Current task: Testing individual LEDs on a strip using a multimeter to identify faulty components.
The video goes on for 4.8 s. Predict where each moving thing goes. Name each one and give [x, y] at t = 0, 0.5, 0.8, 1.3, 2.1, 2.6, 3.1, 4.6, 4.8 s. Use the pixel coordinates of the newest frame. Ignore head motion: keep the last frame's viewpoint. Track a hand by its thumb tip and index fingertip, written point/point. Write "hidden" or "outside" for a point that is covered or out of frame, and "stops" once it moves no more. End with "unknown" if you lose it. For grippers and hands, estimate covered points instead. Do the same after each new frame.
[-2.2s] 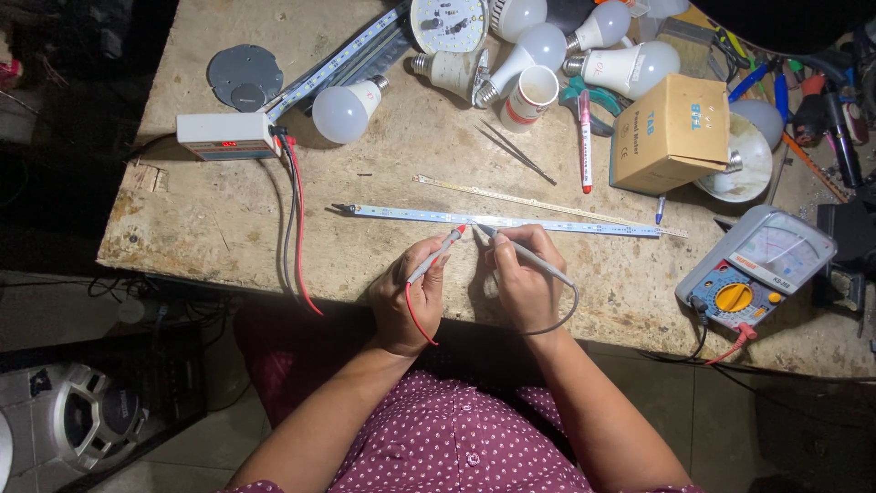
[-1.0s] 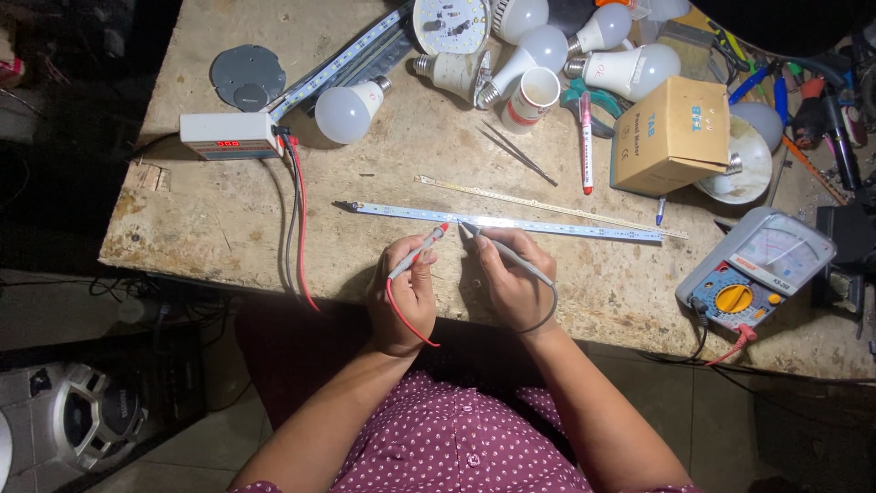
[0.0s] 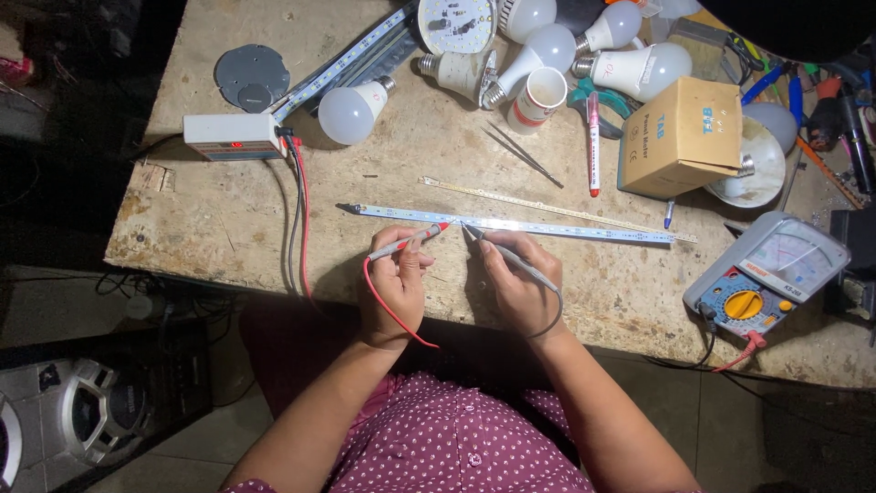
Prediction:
grey test probe with red tip and lead: [408, 242] [420, 244] [423, 243] [424, 243] [423, 243] [431, 246] [437, 246] [402, 247] [405, 245]
grey test probe with black tip and lead: [512, 256] [527, 255] [526, 255] [525, 253] [526, 253] [537, 256] [534, 255] [506, 250] [505, 250]
left hand: [413, 241]/[414, 236] [429, 243]/[426, 240] [433, 241]/[431, 240] [435, 244]/[432, 243] [435, 242]/[433, 241] [442, 244]/[437, 241] [447, 245]/[441, 241] [415, 246]/[411, 242] [418, 243]/[414, 239]
right hand: [487, 243]/[487, 236] [497, 239]/[496, 234] [495, 239]/[493, 234] [497, 236]/[495, 232] [500, 237]/[497, 234] [512, 236]/[509, 235] [509, 239]/[506, 238] [479, 236]/[476, 234] [478, 236]/[477, 233]

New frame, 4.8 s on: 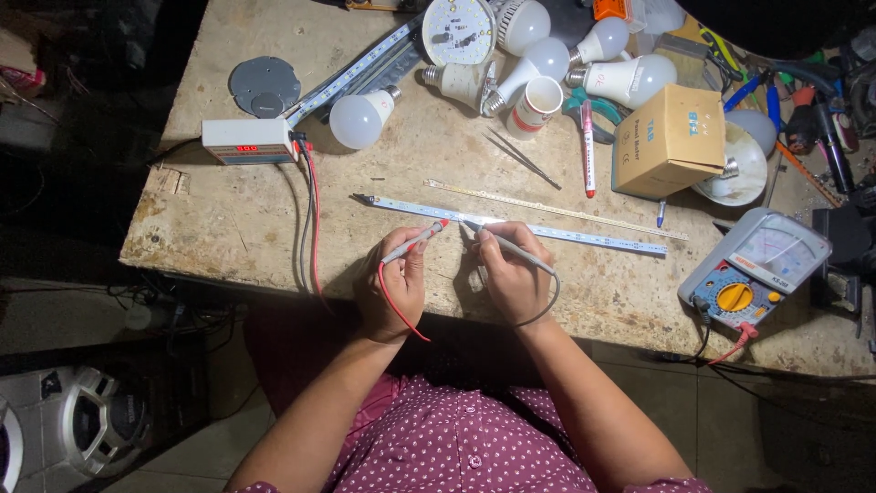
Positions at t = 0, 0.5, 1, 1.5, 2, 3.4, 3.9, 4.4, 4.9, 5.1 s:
grey test probe with red tip and lead: [415, 241] [414, 241] [413, 242] [414, 241] [410, 243] [447, 246] stops
grey test probe with black tip and lead: [509, 246] [510, 245] [508, 246] [508, 247] [508, 247] [543, 254] stops
left hand: [427, 239]/[423, 235] [427, 240]/[423, 237] [424, 238]/[421, 236] [425, 239]/[421, 237] [421, 241]/[416, 238] [457, 243]/[450, 240] stops
right hand: [484, 234]/[482, 231] [485, 232]/[484, 228] [485, 231]/[484, 227] [485, 232]/[482, 228] [485, 233]/[482, 229] [517, 238]/[515, 234] stops

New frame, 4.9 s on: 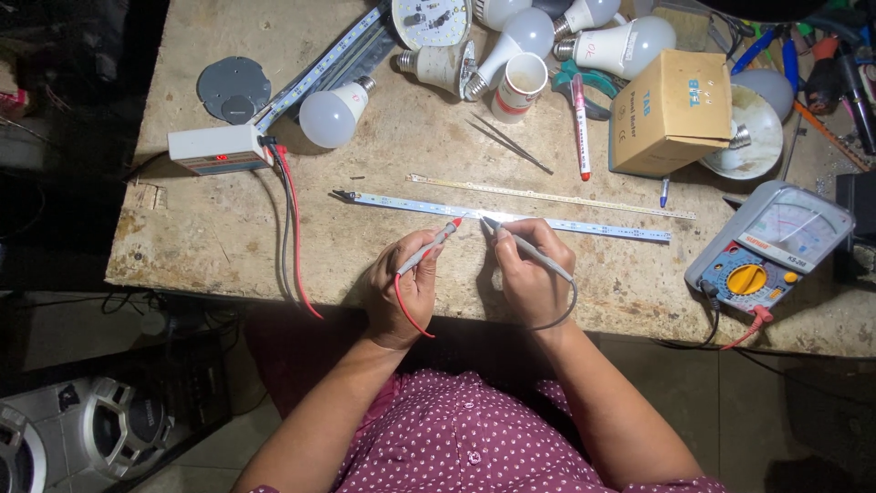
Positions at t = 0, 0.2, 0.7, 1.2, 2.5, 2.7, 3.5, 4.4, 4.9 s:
grey test probe with red tip and lead: [428, 245] [429, 247] [429, 248] [433, 253] [430, 248] [432, 248] [420, 248] [413, 251] [386, 246]
grey test probe with black tip and lead: [528, 248] [529, 248] [530, 254] [532, 257] [528, 254] [529, 254] [525, 257] [491, 277] [552, 256]
left hand: [438, 245]/[433, 241] [439, 245]/[434, 241] [439, 247]/[432, 243] [444, 251]/[438, 245] [441, 248]/[434, 244] [440, 248]/[435, 243] [431, 247]/[426, 243] [425, 250]/[420, 241] [392, 254]/[402, 241]
right hand: [507, 234]/[505, 231] [507, 234]/[505, 231] [508, 234]/[505, 231] [507, 235]/[505, 232] [507, 234]/[505, 232] [508, 234]/[505, 231] [498, 236]/[495, 230] [475, 262]/[473, 255] [565, 241]/[562, 230]

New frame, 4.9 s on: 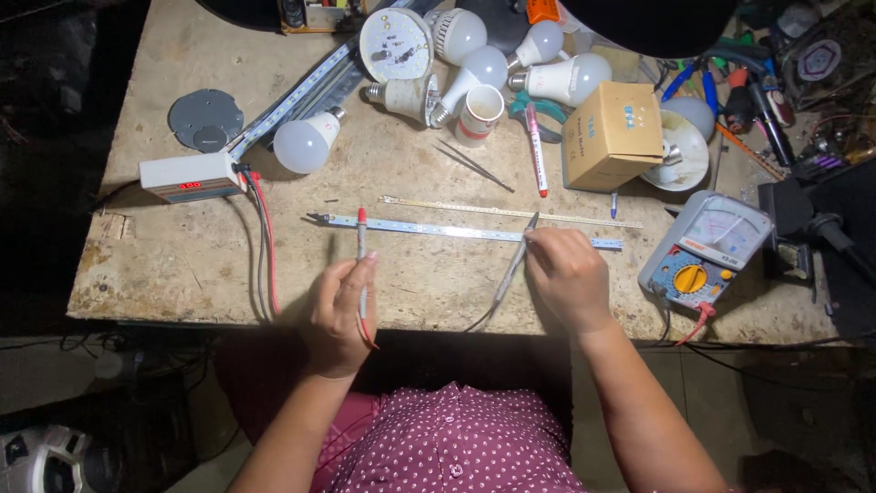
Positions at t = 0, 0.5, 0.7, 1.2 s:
grey test probe with red tip and lead: [363, 257] [350, 239] stops
red and white marker pen: [537, 151] [533, 144] [542, 163] [495, 310]
left hand: [368, 267]/[377, 253] [345, 248]/[367, 238] [333, 251]/[354, 231] [460, 331]/[471, 309]
right hand: [529, 249]/[525, 239] [541, 157]/[535, 159] [539, 207]/[526, 195] [495, 320]/[488, 304]

